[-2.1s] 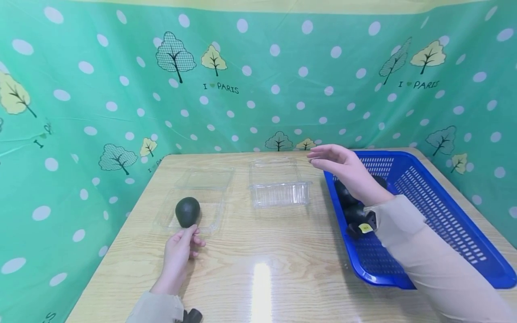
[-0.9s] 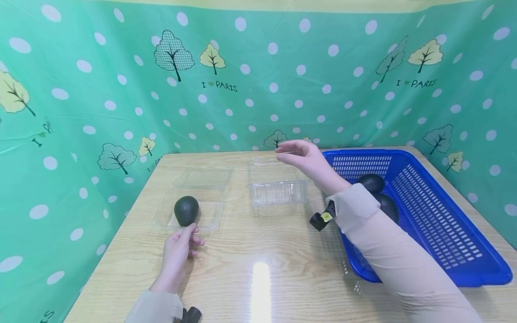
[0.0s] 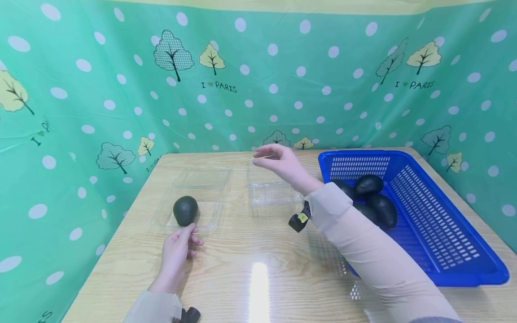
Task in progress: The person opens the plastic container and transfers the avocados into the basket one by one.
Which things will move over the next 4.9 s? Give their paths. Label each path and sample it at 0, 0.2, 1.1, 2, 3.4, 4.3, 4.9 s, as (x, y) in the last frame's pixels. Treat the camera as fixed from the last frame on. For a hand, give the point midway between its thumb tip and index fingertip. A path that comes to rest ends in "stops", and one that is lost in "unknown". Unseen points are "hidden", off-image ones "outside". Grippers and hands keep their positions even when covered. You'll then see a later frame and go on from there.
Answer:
right hand: (251, 156) (245, 158) (217, 167) (191, 189) (177, 207) (176, 213) (179, 210)

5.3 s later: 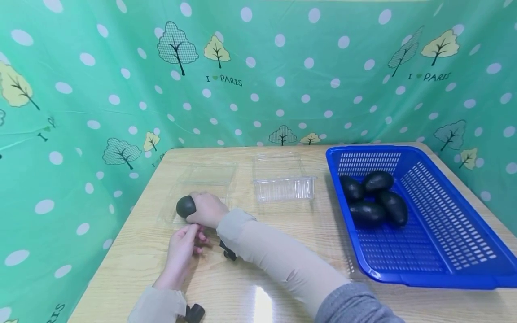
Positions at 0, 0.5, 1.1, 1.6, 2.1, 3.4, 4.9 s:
dark avocado: (187, 207) (186, 206) (191, 203) (194, 199) (201, 194) (222, 194) (272, 186)
right hand: (184, 209) (181, 206) (185, 205) (187, 198) (194, 193) (215, 192) (268, 185)

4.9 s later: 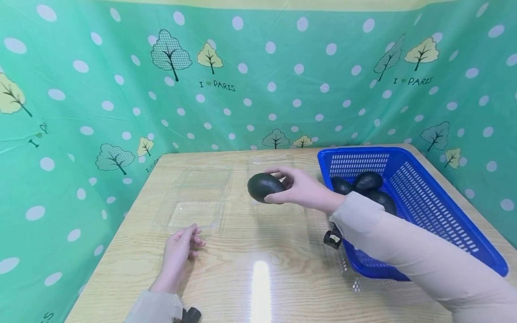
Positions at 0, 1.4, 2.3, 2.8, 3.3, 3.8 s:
dark avocado: (266, 188) (328, 165) (354, 172) (356, 181) (364, 186) (366, 187)
right hand: (262, 186) (327, 162) (356, 169) (358, 178) (365, 184) (368, 186)

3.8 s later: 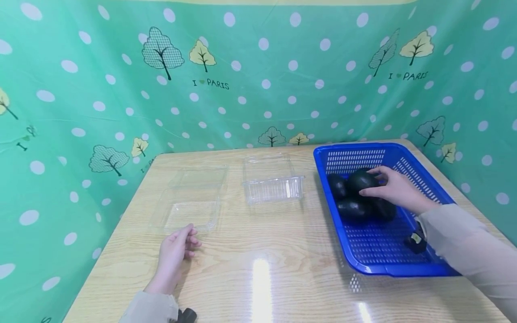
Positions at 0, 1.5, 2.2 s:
dark avocado: (362, 184) (364, 190) (368, 198)
left hand: (189, 230) (188, 225) (199, 221)

